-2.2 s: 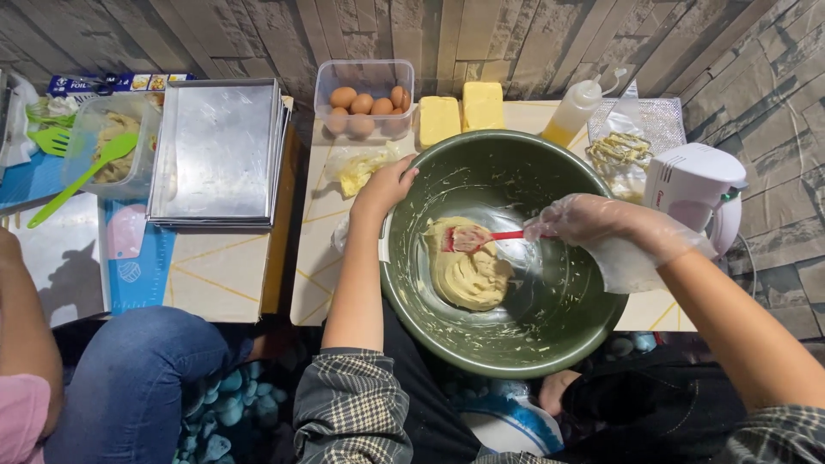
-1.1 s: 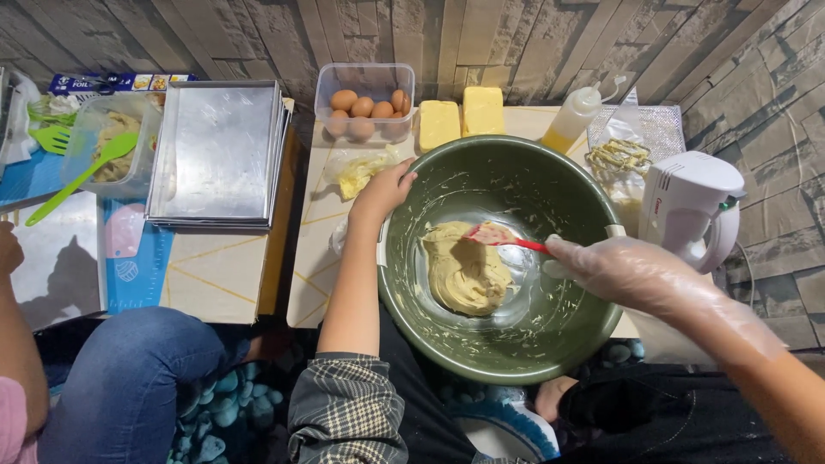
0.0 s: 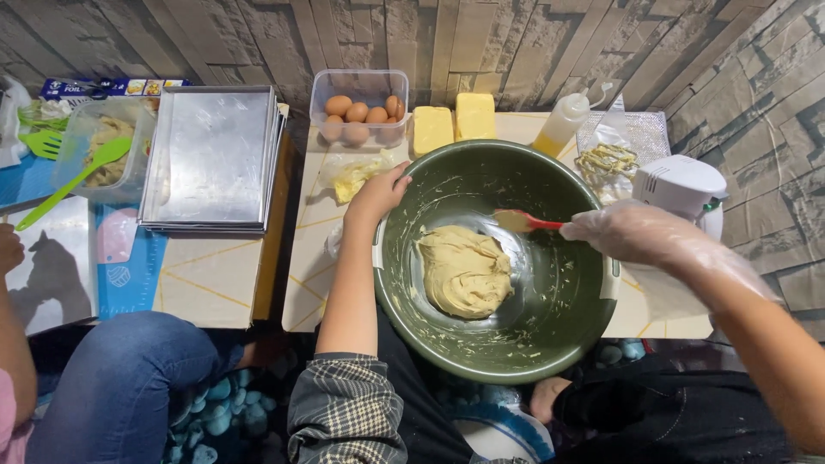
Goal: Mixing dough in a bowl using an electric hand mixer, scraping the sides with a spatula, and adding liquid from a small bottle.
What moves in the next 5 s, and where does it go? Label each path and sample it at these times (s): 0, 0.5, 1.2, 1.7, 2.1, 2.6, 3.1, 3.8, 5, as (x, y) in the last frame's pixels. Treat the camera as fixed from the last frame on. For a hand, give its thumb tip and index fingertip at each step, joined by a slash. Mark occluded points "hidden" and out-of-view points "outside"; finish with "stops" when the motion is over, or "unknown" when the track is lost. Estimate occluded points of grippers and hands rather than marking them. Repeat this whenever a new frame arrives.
red spatula: (531, 223) (446, 205) (425, 254) (498, 288) (521, 290) (490, 230) (487, 206) (510, 255) (493, 254)
left hand: (408, 177)/(409, 162) (410, 179)/(412, 163) (410, 177)/(411, 161) (411, 178)/(412, 162) (409, 179)/(410, 163) (410, 178)/(412, 166) (411, 178)/(413, 166) (326, 164)/(325, 149) (338, 155)/(338, 156)
right hand: (573, 230)/(575, 226) (505, 204)/(485, 201) (452, 250)/(454, 238) (556, 303)/(540, 296) (574, 309)/(575, 306) (527, 228)/(518, 229) (525, 207)/(518, 204) (571, 282)/(587, 274) (507, 286)/(515, 262)

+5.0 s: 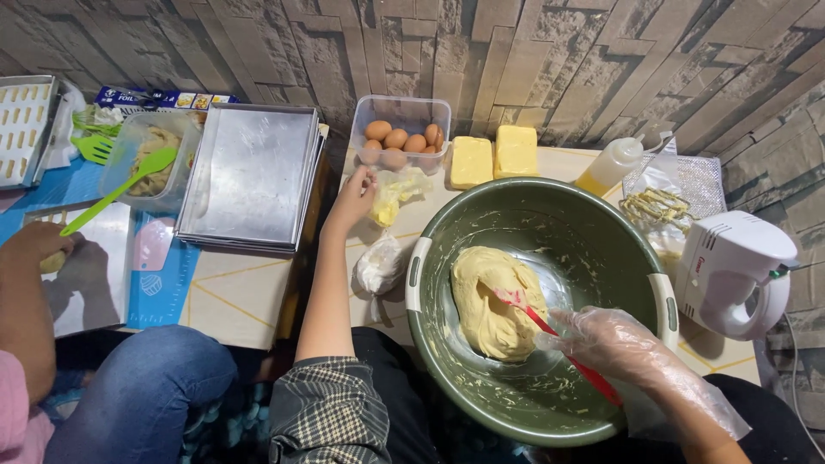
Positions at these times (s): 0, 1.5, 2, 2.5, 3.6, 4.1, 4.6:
red spatula: (552, 335) (611, 384) stops
clear plastic bag with butter: (394, 195) (550, 297) (552, 270) (577, 274) (584, 296) stops
left hand: (374, 184)/(374, 185) (530, 272)/(542, 271) (468, 222)/(482, 219) (448, 235)/(460, 232) (544, 289)/(540, 281) (555, 294)/(550, 278) (544, 291)/(537, 281)
right hand: (545, 344)/(553, 314) (573, 281)/(567, 282) (630, 274)/(620, 265) (673, 255)/(638, 249) (632, 258)/(612, 258) stops

